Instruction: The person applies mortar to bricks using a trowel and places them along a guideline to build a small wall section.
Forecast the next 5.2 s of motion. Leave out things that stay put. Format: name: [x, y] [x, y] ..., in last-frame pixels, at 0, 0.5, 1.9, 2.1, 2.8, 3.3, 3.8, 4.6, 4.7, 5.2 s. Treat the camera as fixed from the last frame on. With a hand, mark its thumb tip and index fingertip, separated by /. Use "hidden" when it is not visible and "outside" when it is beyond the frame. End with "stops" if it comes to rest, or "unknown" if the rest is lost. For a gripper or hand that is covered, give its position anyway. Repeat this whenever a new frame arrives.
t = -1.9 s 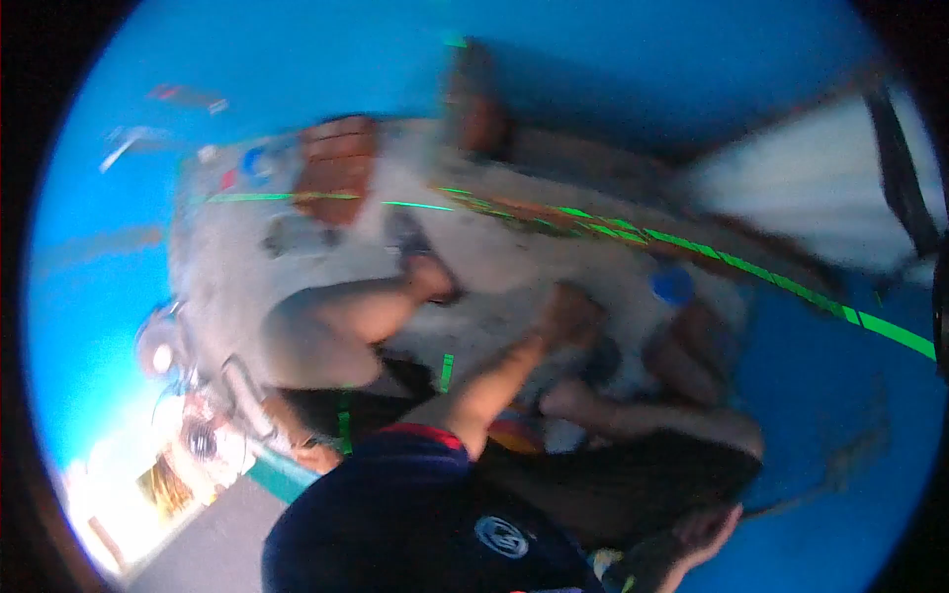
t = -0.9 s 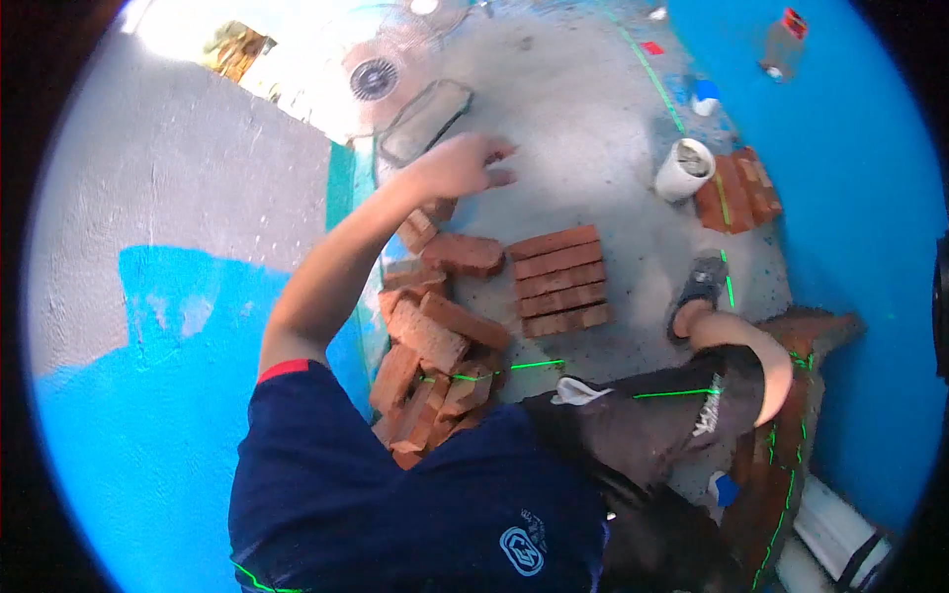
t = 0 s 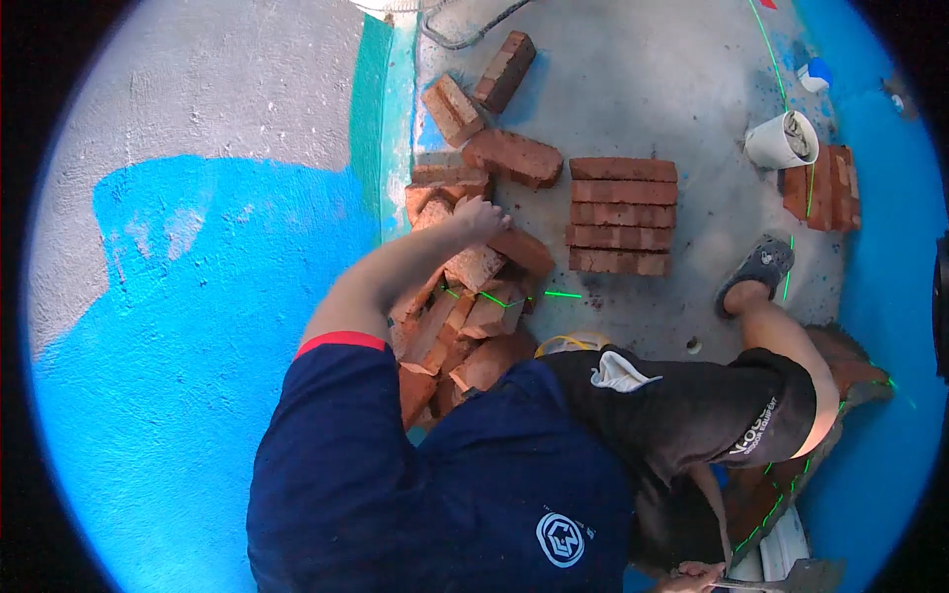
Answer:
metal brick trowel: [801, 580] [824, 551] [783, 324] [744, 267] [754, 265] [768, 310] hidden [816, 571] [835, 533] outside
red clay brick: [515, 246] [519, 217] [736, 241] [730, 239] [739, 245] [752, 248] [903, 347] [808, 482] [794, 478] [825, 490]
left hand: [484, 234]/[504, 221] [469, 218]/[495, 201] [754, 237]/[734, 221] [744, 236]/[731, 228] [744, 236]/[731, 228] [738, 243]/[735, 223] [909, 334]/[919, 293] [846, 472]/[828, 419] [834, 475]/[816, 443] [864, 483]/[851, 476]
right hand: [715, 569]/[718, 561] [739, 552]/[718, 558] [745, 339]/[731, 352] [729, 322]/[716, 332] [734, 322]/[718, 333] [736, 368]/[721, 376] [864, 422]/[858, 406] [765, 514]/[781, 505] [750, 496]/[772, 494] [656, 590]/[656, 583]

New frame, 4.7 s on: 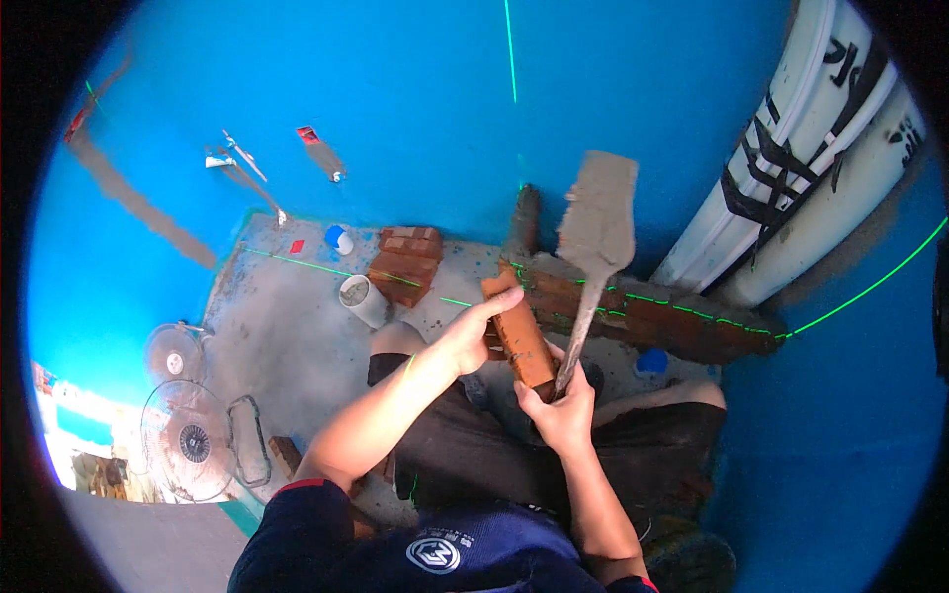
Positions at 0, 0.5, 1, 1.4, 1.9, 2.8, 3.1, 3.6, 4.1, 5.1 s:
metal brick trowel: [598, 230] [786, 337] [790, 383] [843, 452] [723, 592] [677, 558] [681, 568] [668, 575] [726, 540] [598, 325]
red clay brick: [520, 332] [529, 287] [536, 246] [493, 293] [496, 308] [505, 304] [542, 311] [499, 320] [575, 388] [530, 388]
left hand: [510, 286]/[521, 300] [496, 249]/[528, 251] [494, 214]/[555, 222] [450, 257]/[523, 250] [475, 299]/[497, 301] [481, 290]/[492, 268] [512, 295]/[533, 272] [472, 309]/[492, 278] [548, 392]/[586, 335] [485, 369]/[551, 317]
right hand: [521, 385]/[549, 347] [658, 460]/[679, 449] [694, 491]/[687, 484] [743, 549]/[721, 540] outside outside outside outside outside [642, 410]/[647, 397]

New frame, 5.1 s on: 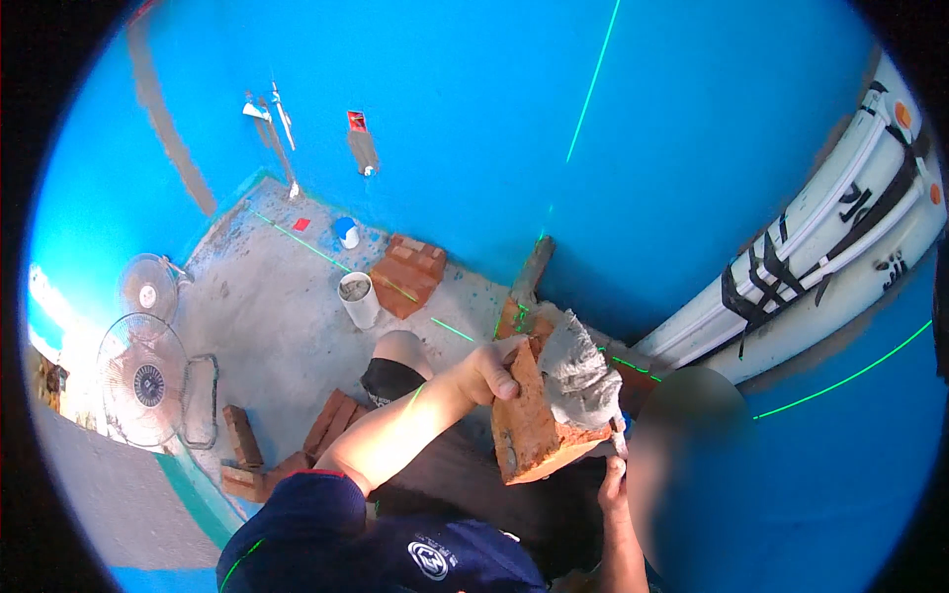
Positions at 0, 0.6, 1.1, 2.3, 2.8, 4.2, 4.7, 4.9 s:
metal brick trowel: [590, 378] [717, 395] [593, 349] [557, 329] [521, 360] [661, 328] [572, 341] [550, 365]
red clay brick: [537, 418] [554, 349] [563, 323] [493, 345] [450, 390] [505, 392] [532, 343] [525, 337]
left hand: [506, 393]/[565, 361] [534, 357]/[532, 322] [553, 338]/[541, 313] [460, 334]/[484, 287] [427, 336]/[466, 350] [497, 403]/[516, 369] [546, 354]/[537, 314] [523, 343]/[515, 314]
right hand: [614, 459]/[619, 449] [633, 488]/[645, 466] [582, 457]/[605, 430] [574, 452]/[581, 463] [577, 471]/[568, 469] [702, 469]/[706, 458] [601, 457]/[611, 440] [592, 469]/[601, 454]

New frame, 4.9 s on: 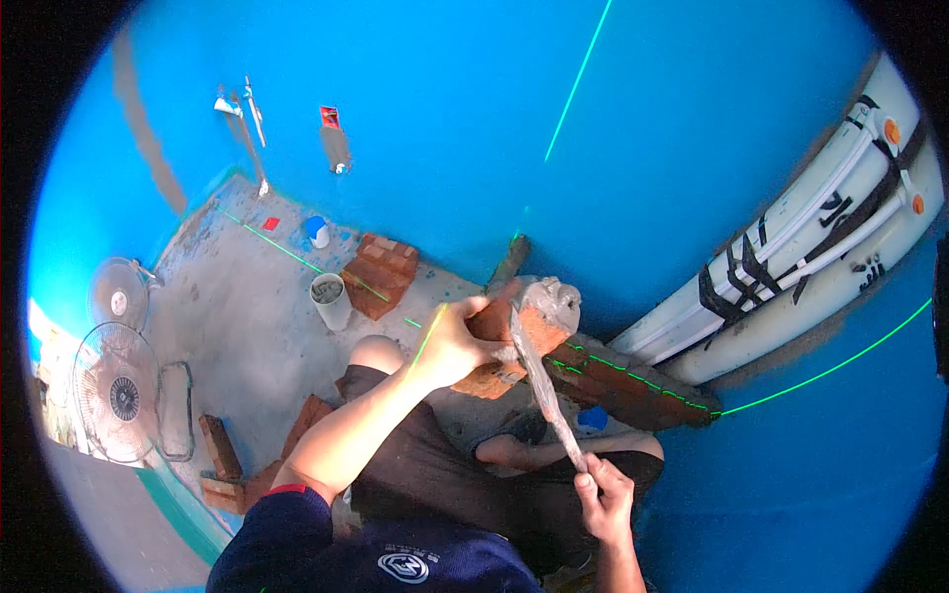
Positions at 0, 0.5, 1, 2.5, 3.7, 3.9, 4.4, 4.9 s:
metal brick trowel: [534, 368] [578, 310] [614, 370] [615, 369] [629, 366] [626, 366] [608, 287] [556, 250]
red clay brick: [509, 341] [531, 341] [497, 297] [507, 250] [520, 246] stops
left hand: [507, 347]/[498, 318] [531, 364]/[510, 318] [476, 308]/[466, 277] [515, 244]/[492, 236] [535, 247]/[501, 233] [528, 272]/[497, 261] [523, 272]/[503, 259] [531, 275]/[508, 260]
right hand: [580, 470]/[587, 454] [555, 432]/[572, 409] [585, 470]/[587, 450] [584, 459]/[586, 458] [604, 461]/[597, 459] [612, 453]/[607, 450] [625, 381]/[614, 372] [601, 313]/[597, 296]

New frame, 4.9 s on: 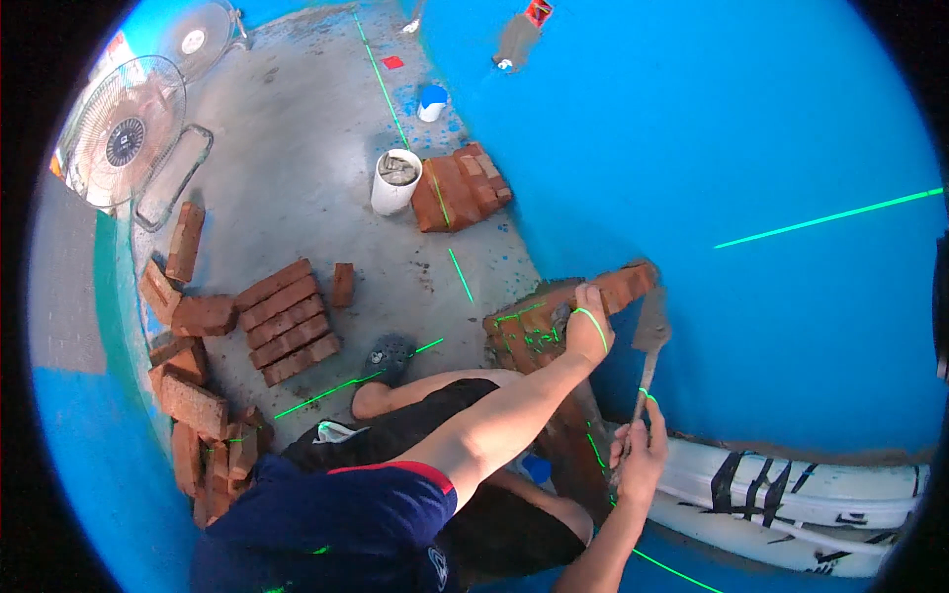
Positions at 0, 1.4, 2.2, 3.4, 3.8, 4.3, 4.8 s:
metal brick trowel: [651, 329] [657, 314] [706, 311] [575, 270] [594, 264] [618, 258] [674, 272]
left hand: [603, 320]/[595, 289] [610, 337]/[606, 303] [600, 322]/[597, 285] [448, 161]/[433, 136] [451, 161]/[437, 136] [453, 166]/[440, 141] [495, 198]/[488, 176]
right hand: [640, 422]/[647, 401] [666, 406]/[670, 390] [674, 432]/[689, 413] [548, 282]/[545, 285] [557, 277]/[551, 277] [564, 269]/[552, 272] [596, 333]/[582, 332]

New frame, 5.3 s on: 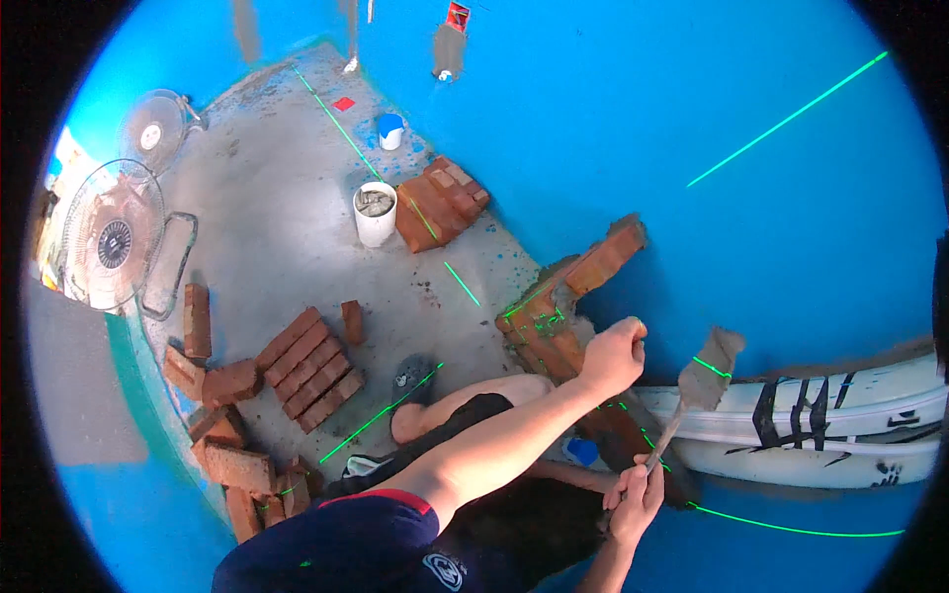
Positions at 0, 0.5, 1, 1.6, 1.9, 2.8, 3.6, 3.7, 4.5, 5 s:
metal brick trowel: [706, 377] [716, 385] [712, 381] [696, 357] [692, 354] [693, 357] [731, 441] [739, 454] [715, 441] [682, 419]
left hand: [640, 342]/[641, 334] [648, 360]/[649, 355] [630, 288]/[622, 305] [580, 260]/[615, 277] [588, 265]/[614, 272] [625, 312]/[625, 327] [447, 264]/[448, 261] [382, 257]/[385, 250] [314, 432]/[299, 427] [314, 417]/[295, 405]
right hand: [644, 464]/[636, 459] [651, 466]/[643, 460] [658, 460]/[650, 452] [653, 444]/[648, 435] [649, 440]/[645, 432] [611, 447]/[629, 426] [627, 500]/[627, 493] [638, 509]/[634, 506] [635, 522]/[633, 516] [617, 505]/[615, 501]

